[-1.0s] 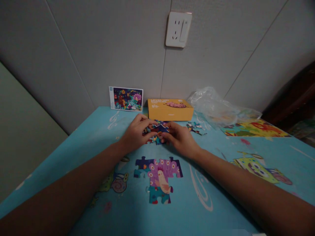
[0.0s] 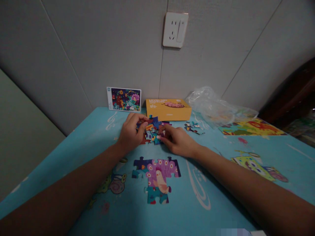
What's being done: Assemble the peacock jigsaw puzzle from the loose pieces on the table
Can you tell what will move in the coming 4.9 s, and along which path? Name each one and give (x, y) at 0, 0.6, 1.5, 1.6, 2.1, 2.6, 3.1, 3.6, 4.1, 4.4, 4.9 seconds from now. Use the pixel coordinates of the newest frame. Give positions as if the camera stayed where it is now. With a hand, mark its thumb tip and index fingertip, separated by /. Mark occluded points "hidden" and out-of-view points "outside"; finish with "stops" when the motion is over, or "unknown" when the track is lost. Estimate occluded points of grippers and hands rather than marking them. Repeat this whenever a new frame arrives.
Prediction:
navy patterned puzzle piece: (161, 130) (187, 126) hidden hidden hidden hidden hidden hidden hidden hidden hidden
light blue and white puzzle piece: hidden hidden (159, 127) (159, 126) (188, 123) hidden hidden hidden hidden hidden hidden
teal patterned puzzle piece: hidden hidden hidden hidden hidden (162, 126) (159, 127) (159, 127) (159, 128) (182, 130) (183, 127)
left hand: (145, 122)/(147, 121) (148, 128)/(149, 127) (159, 137)/(158, 133) (157, 134)/(156, 131) (151, 130)/(149, 129) (158, 137)/(159, 120) (154, 128)/(157, 122) (154, 128)/(157, 122) (155, 133)/(158, 124) (150, 126)/(153, 122) (150, 126)/(152, 122)
right hand: (162, 138)/(159, 135) (192, 130)/(191, 128) (161, 140)/(160, 135) (164, 130)/(165, 131) (184, 127)/(188, 126) (166, 134)/(165, 128) (167, 131)/(161, 128) (168, 131)/(161, 127) (166, 134)/(157, 130) (183, 126)/(187, 123) (179, 129)/(185, 128)

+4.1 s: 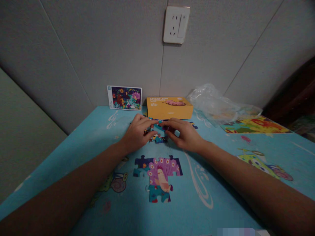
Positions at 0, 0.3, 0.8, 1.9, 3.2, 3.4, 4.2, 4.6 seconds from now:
teal patterned puzzle piece: (160, 127) (184, 128) (184, 125) hidden hidden hidden hidden hidden
teal and purple puzzle piece: hidden hidden (155, 122) (160, 124) (183, 125) (182, 126) hidden hidden
dark blue striped puzzle piece: hidden hidden hidden hidden (157, 126) (155, 123) (162, 126) (184, 123)
left hand: (157, 132)/(159, 123) (151, 124)/(154, 121) (151, 124)/(153, 121) (153, 125)/(155, 123) (151, 124)/(153, 123) (149, 122)/(150, 121) (155, 128)/(158, 125) (148, 122)/(150, 119)
right hand: (168, 132)/(158, 129) (185, 124)/(189, 121) (181, 127)/(187, 127) (169, 127)/(164, 126) (180, 126)/(188, 125) (180, 129)/(186, 128) (164, 131)/(165, 132) (188, 122)/(190, 126)

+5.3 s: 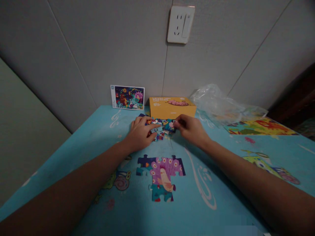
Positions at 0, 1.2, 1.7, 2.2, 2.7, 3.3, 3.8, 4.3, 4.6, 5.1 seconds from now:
teal floral puzzle piece: (169, 125) (181, 121) hidden hidden hidden hidden hidden hidden hidden hidden
blue and orange puzzle piece: hidden hidden (163, 127) (181, 121) hidden hidden hidden hidden hidden hidden
pale blue leafy puzzle piece: hidden hidden hidden (158, 132) (161, 132) (183, 123) hidden hidden hidden hidden
white and teal puzzle piece: hidden hidden hidden hidden hidden (159, 132) (161, 131) (183, 124) hidden hidden
left hand: (155, 133)/(160, 126) (155, 128)/(153, 118) (155, 132)/(154, 129) (160, 140)/(156, 127) (161, 138)/(161, 128) (156, 132)/(151, 127) (159, 138)/(158, 128) (151, 128)/(146, 122) (149, 127)/(143, 118) (163, 135)/(161, 112)
right hand: (176, 123)/(175, 126) (187, 119)/(187, 123) (170, 126)/(171, 121) (187, 116)/(184, 118) (163, 135)/(161, 129) (184, 122)/(185, 115) (163, 137)/(161, 134) (186, 120)/(190, 118) (182, 121)/(184, 117) (174, 121)/(175, 127)

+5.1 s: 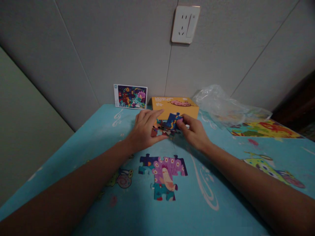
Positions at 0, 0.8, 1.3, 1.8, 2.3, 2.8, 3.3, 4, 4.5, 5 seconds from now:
blue puzzle piece with orange patch: (174, 121) (183, 122) hidden hidden hidden hidden hidden hidden hidden hidden
reddish brown puzzle piece: hidden (163, 132) (184, 122) hidden hidden hidden hidden hidden hidden hidden
blue and turquoise puzzle piece: hidden hidden hidden hidden (164, 126) (166, 127) (182, 119) (180, 123) hidden hidden
left hand: (166, 135)/(163, 112) (168, 142)/(172, 124) (140, 126)/(147, 125) (146, 124)/(145, 115) (161, 128)/(162, 124) (155, 121)/(157, 120) (135, 115)/(139, 114) (144, 123)/(140, 119) (160, 125)/(166, 117) (162, 129)/(167, 118)
right hand: (177, 121)/(177, 127) (164, 135)/(165, 137) (187, 120)/(189, 120) (175, 125)/(172, 124) (169, 131)/(171, 135) (173, 125)/(175, 130) (187, 117)/(186, 120) (184, 119)/(185, 119) (165, 135)/(167, 141) (170, 127)/(171, 133)

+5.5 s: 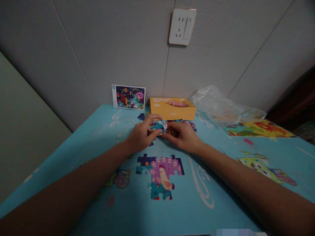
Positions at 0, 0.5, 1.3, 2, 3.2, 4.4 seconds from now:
teal, white and pink puzzle piece: (159, 127) (161, 124) (168, 122) (168, 127) hidden hidden
left hand: (160, 131)/(161, 120) (153, 123)/(157, 117) (146, 128)/(137, 126) (144, 114)/(140, 118) (141, 125)/(141, 121) (140, 120)/(137, 112)
right hand: (163, 135)/(164, 132) (167, 129)/(168, 129) (174, 122)/(174, 127) (173, 126)/(175, 129) stops

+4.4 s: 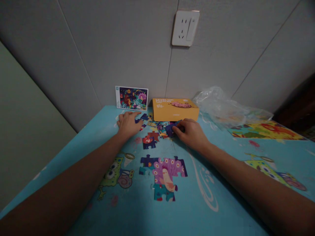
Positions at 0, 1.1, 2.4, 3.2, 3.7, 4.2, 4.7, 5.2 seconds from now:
dark indigo puzzle piece: (171, 130) (170, 130) (161, 126) hidden hidden hidden hidden hidden
dark navy puzzle piece: (139, 124) (138, 126) (132, 124) hidden hidden hidden hidden hidden
yellow and blue puzzle piece: (153, 125) (153, 125) (153, 125) (153, 125) (149, 126) (145, 120) hidden hidden
left hand: (142, 120)/(139, 113) (136, 117)/(138, 122) (163, 131)/(166, 132) (143, 123)/(143, 118) (153, 129)/(152, 127) (147, 123)/(144, 116) (158, 132)/(157, 124) (160, 134)/(158, 130)
right hand: (174, 127)/(177, 131) (173, 128)/(176, 133) (167, 133)/(165, 131) (172, 128)/(172, 133) (170, 131)/(169, 134) (170, 131)/(168, 133) (164, 139)/(163, 131) (161, 140)/(162, 127)

